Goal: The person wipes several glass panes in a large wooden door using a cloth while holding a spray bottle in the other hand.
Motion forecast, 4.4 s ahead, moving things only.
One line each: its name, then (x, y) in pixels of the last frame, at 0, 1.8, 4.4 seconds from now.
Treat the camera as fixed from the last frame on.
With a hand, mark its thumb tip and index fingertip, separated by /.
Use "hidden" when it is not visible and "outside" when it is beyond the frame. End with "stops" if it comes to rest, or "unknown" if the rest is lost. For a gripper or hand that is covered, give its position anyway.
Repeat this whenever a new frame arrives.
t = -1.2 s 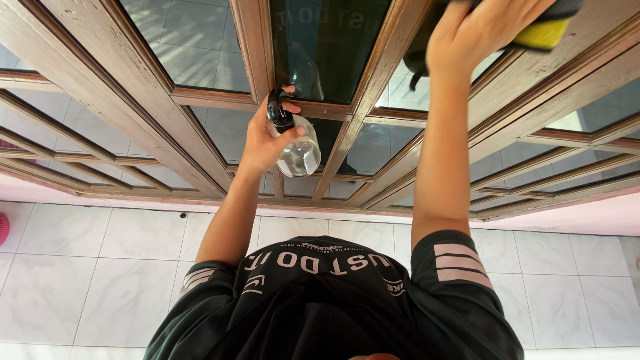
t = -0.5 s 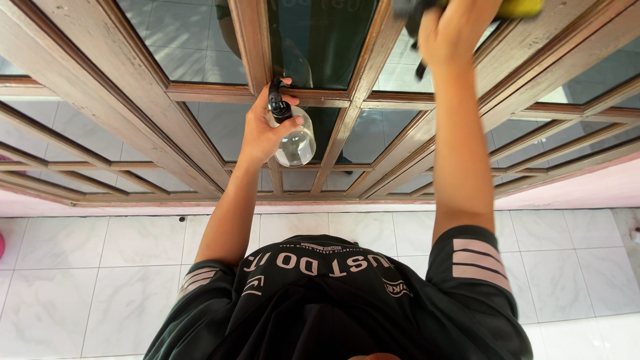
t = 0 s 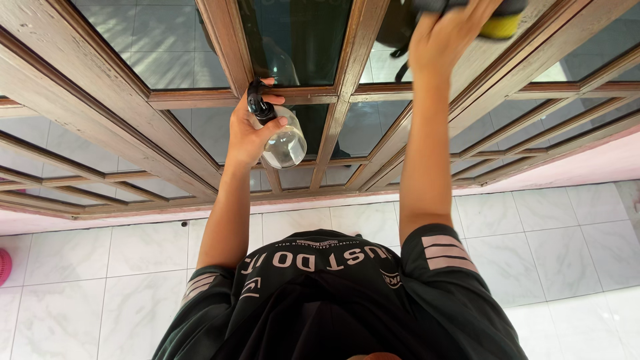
clear spray bottle with black trigger: (277, 132) (248, 131) (280, 157)
gray and yellow cloth: (480, 15) (476, 33) (318, 48)
left hand: (287, 122)/(273, 86) (254, 122)/(238, 83) (289, 153)/(272, 112)
right hand: (429, 18)/outside (447, 38)/outside (312, 58)/(307, 34)

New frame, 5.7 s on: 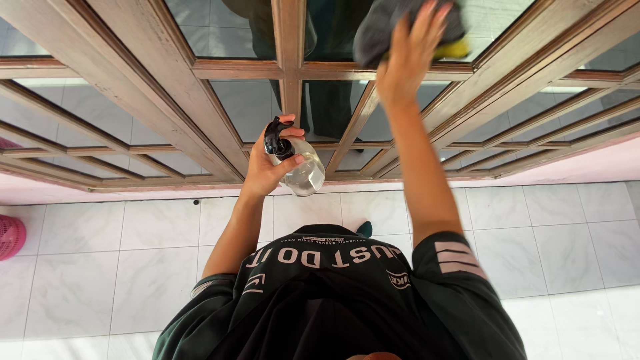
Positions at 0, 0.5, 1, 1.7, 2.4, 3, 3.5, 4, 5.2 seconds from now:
clear spray bottle with black trigger: (295, 162) (295, 164) (290, 174) (292, 179) (295, 164) (315, 166) stops
gray and yellow cloth: (408, 32) (382, 81) (452, 90) (346, 95) hidden hidden (359, 6) (402, 89) (404, 16)
left hand: (303, 160)/(292, 119) (303, 163)/(293, 121) (299, 171)/(289, 132) (300, 175)/(281, 140) (303, 164)/(293, 122) (326, 167)/(323, 125) (323, 167)/(319, 126) stops
right hand: (398, 47)/(401, 13) (379, 91)/(375, 81) (437, 103)/(460, 80) (344, 112)/(335, 91) unknown

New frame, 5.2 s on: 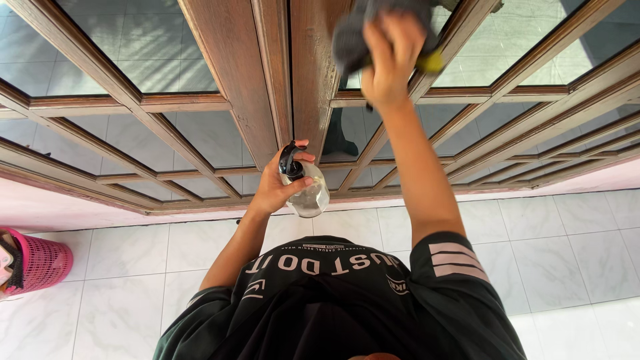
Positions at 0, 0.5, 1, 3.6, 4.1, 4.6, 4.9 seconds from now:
clear spray bottle with black trigger: (303, 182) (298, 184) (296, 184) (304, 191) (297, 194) (292, 166) (309, 140)
gray and yellow cloth: (385, 38) (405, 53) (421, 65) hidden (330, 25) outside (407, 79)
left hand: (313, 182)/(305, 144) (306, 183)/(297, 145) (302, 183)/(292, 143) (311, 186)/(287, 147) (304, 187)/(288, 155) (303, 162)/(290, 124) (325, 145)/(315, 99)

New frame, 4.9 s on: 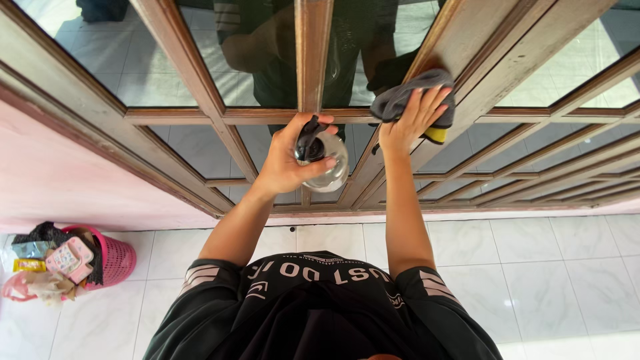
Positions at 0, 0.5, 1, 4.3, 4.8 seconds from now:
clear spray bottle with black trigger: (320, 157) (322, 163) (313, 167) (343, 197) (340, 196)
gray and yellow cloth: (415, 103) (391, 128) (396, 122) (411, 122) (446, 95)
left hand: (335, 163)/(328, 118) (337, 164)/(325, 120) (325, 163)/(301, 122) (356, 196)/(350, 157) (353, 197)/(346, 157)
right hand: (400, 103)/(421, 83) (382, 138)/(384, 117) (387, 131)/(387, 109) (401, 134)/(404, 120) unknown

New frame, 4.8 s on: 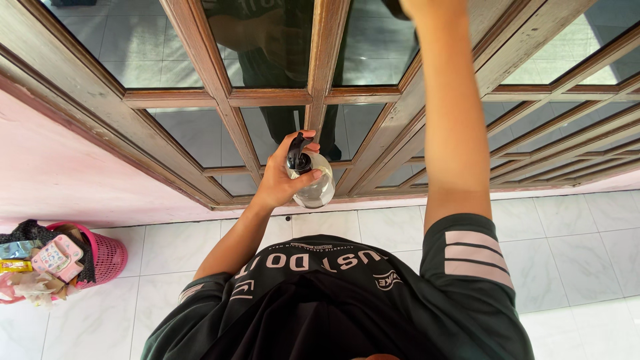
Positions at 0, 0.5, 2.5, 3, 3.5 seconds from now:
gray and yellow cloth: (414, 66) (467, 8) (400, 62) (460, 27) hidden
left hand: (321, 174)/(312, 134) (310, 177)/(301, 138) (322, 169)/(312, 131) (310, 173)/(298, 136) (307, 172)/(293, 135)

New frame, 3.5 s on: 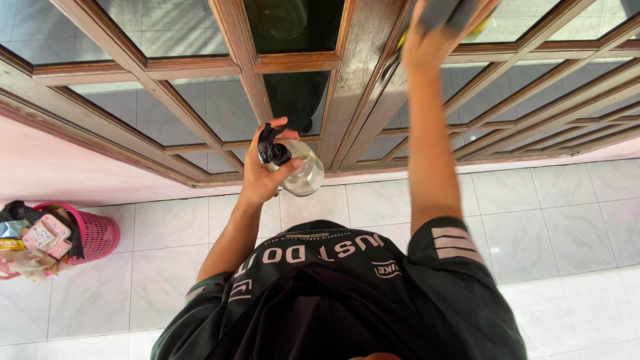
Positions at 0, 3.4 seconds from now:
clear spray bottle with black trigger: (292, 162) (265, 158)
left hand: (301, 161)/(283, 121) (274, 156)/(252, 113)

